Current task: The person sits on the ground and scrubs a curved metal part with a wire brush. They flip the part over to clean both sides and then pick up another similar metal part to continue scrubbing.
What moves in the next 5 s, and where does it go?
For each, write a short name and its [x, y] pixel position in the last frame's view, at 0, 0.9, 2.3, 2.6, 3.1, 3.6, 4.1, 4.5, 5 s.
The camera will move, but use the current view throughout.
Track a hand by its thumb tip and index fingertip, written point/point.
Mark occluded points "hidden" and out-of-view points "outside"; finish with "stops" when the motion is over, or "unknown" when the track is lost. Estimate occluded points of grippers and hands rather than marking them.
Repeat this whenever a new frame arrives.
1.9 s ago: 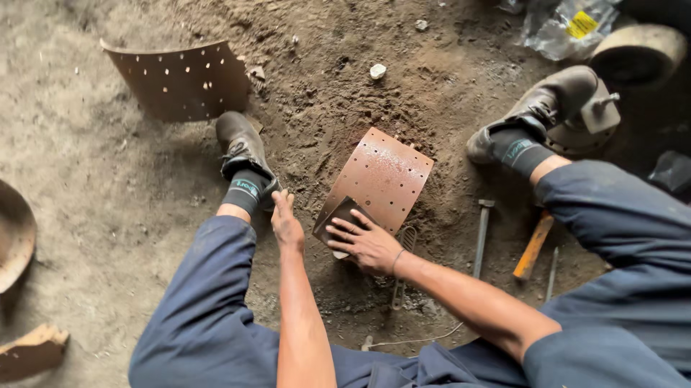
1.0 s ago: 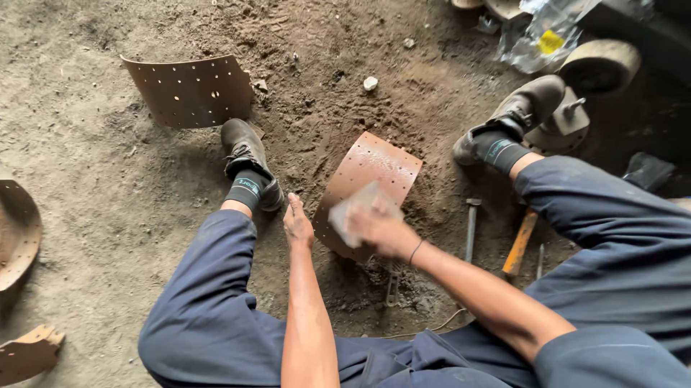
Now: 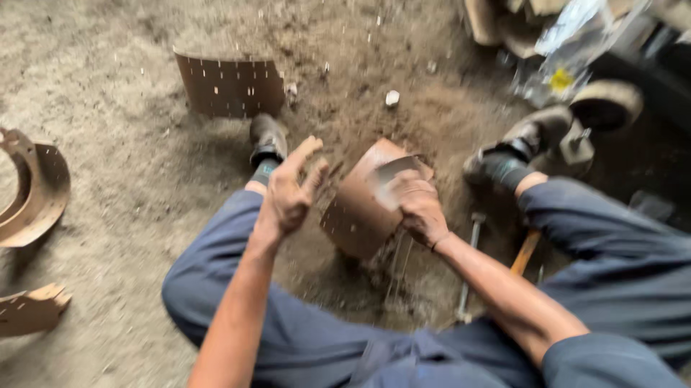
square piece of sandpaper: [395, 181] [360, 216] [441, 201] [482, 250] [550, 99] [608, 115] [588, 127] hidden hidden
left hand: [323, 165]/[315, 144] [322, 168]/[319, 156] [340, 176]/[330, 163] [337, 183]/[327, 166] [336, 180]/[325, 163] [324, 185]/[313, 168] [323, 196]/[312, 180] [339, 189]/[327, 171] [350, 200]/[335, 184]
right hand: [405, 211]/[384, 197] [378, 237]/[357, 228] [464, 190]/[457, 188] [485, 236]/[490, 241] [581, 98]/[578, 94] [633, 114]/[640, 114] [617, 135]/[625, 140] [482, 154]/[491, 148] [392, 275]/[413, 274]

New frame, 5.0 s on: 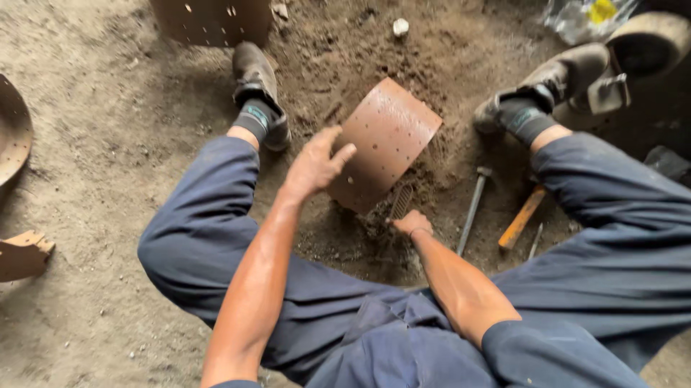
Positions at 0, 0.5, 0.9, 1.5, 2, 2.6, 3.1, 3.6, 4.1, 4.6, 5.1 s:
rusty curved perforated brake shoe: [381, 144] [375, 139] [347, 114] [331, 116] [326, 126] [318, 129] [317, 129] [316, 133] [328, 127] [326, 126] [323, 131]
wire brush with slotted back: [397, 213] [409, 206] [409, 201] [389, 145] [339, 129] [310, 148] [309, 139] [333, 135] [314, 171] [309, 174] [299, 187]
left hand: [352, 148]/[337, 126] [386, 183]/[387, 137] [336, 152]/[332, 113] [315, 128]/[308, 124] [309, 123]/[312, 123] [301, 125]/[309, 131] [299, 129]/[308, 137] [299, 128]/[309, 137] [306, 122]/[315, 129] [304, 123]/[314, 133] [301, 124]/[311, 134]
right hand: [388, 222]/[409, 222] [403, 199]/[410, 212] [407, 196]/[408, 203] [392, 172]/[409, 149] [363, 159]/[358, 143] [353, 188]/[340, 162] [351, 179]/[340, 149] [364, 161]/[352, 138] [346, 210]/[338, 182] [326, 218]/[329, 186] [332, 228]/[325, 192]

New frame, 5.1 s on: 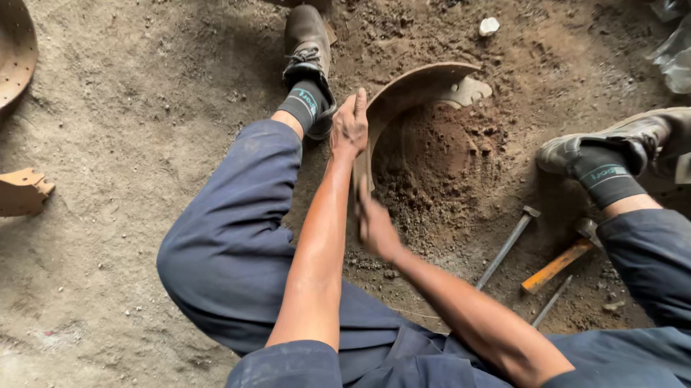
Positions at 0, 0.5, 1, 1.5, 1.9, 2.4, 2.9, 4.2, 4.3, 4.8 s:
wire brush with slotted back: [363, 181] [360, 189] [360, 207] [361, 209] [360, 209] [360, 202] [363, 187] [369, 207] [364, 183] [370, 145]
left hand: [359, 89]/[362, 100] [359, 88]/[361, 100] [356, 88]/[360, 100] [354, 88]/[358, 101] [355, 87]/[359, 97] [354, 86]/[359, 98] [356, 83]/[355, 96] [359, 80]/[364, 85] [356, 83]/[362, 89] [352, 82]/[357, 87]
right hand: [366, 213]/[367, 173] [366, 219]/[360, 188] [369, 232]/[361, 199] [364, 234]/[358, 200] [363, 231]/[359, 199] [361, 228]/[357, 199] [361, 215]/[373, 179] [370, 221]/[367, 239] [365, 193]/[359, 220] [366, 165]/[358, 188]

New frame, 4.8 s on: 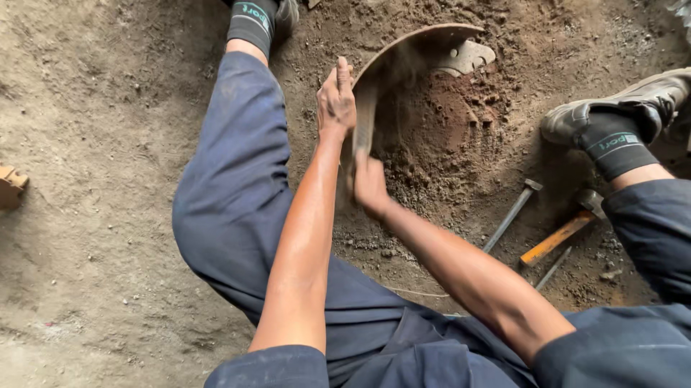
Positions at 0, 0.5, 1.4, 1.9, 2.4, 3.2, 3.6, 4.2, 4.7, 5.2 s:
rusty curved perforated brake shoe: [375, 78] [374, 77] [373, 75] [370, 78] [373, 80] [373, 78] [372, 82] [388, 71] [386, 63] [386, 64]
wire brush with slotted back: [364, 131] [372, 120] [369, 122] [375, 124] [363, 160] [372, 129] [366, 152] [373, 132] [379, 144] [387, 135]
left hand: [341, 64]/[348, 68] [338, 66]/[347, 73] [336, 66]/[346, 75] [339, 68]/[347, 74] [339, 66]/[346, 70] [338, 62]/[348, 71] [338, 65]/[347, 70] [371, 74]/[361, 74] [361, 63]/[354, 64] [368, 88]/[356, 95]
right hand: [360, 153]/[353, 178] [368, 139]/[357, 162] [366, 144]/[358, 169] [373, 153]/[367, 176] [373, 187]/[373, 199] [377, 153]/[372, 177] [370, 171]/[370, 187] [374, 150]/[372, 172] [390, 169]/[393, 181] [399, 162]/[399, 175]

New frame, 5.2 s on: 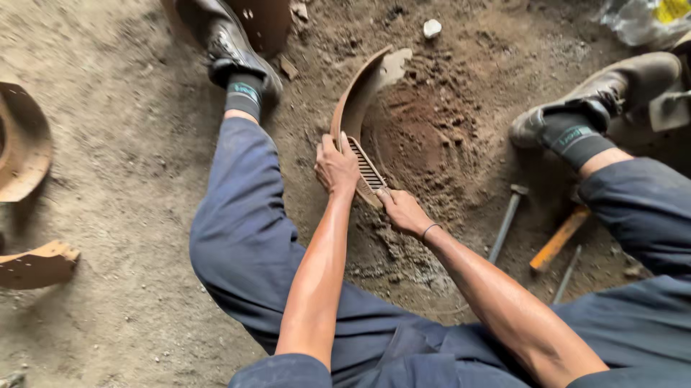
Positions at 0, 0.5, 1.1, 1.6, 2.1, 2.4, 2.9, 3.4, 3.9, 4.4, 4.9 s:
rusty curved perforated brake shoe: [352, 113] [341, 126] [337, 129] [336, 126] [335, 128] [334, 126] [334, 128] [336, 124] stops
wire brush with slotted back: [368, 172] [361, 183] [397, 224] [397, 223] [384, 211] [390, 220] [394, 214] [403, 218] [398, 215] [381, 205] [375, 193]
left hand: [340, 134]/[333, 142] [328, 130]/[323, 130] stops
right hand: [382, 194]/[386, 207] [372, 203]/[384, 219] [412, 236]/[418, 245] [408, 232]/[410, 238] [401, 225]/[415, 244] [404, 233]/[408, 238] [413, 230]/[430, 247] [414, 226]/[426, 241] [415, 227]/[428, 245] [397, 217]/[408, 232] [389, 210]/[401, 227]

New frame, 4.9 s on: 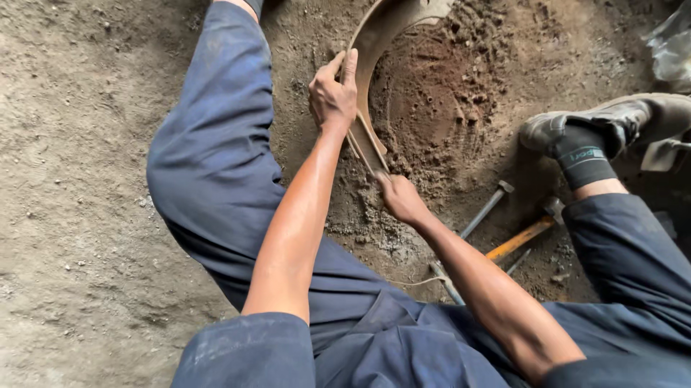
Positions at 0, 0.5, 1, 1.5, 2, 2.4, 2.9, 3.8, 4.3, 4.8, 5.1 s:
wire brush with slotted back: [369, 151] [369, 146] [369, 140] [368, 150] [369, 143] [382, 152] [379, 146] [370, 131] [381, 150] [372, 141] [369, 140]
right hand: [381, 175]/[385, 194] [375, 167]/[382, 191] [375, 165]/[381, 189] [377, 175]/[383, 196] [379, 165]/[381, 188] [394, 174]/[403, 193] [396, 172]/[404, 193] [386, 155]/[395, 179] [398, 178]/[406, 201] [385, 164]/[395, 191] [382, 159]/[388, 185]

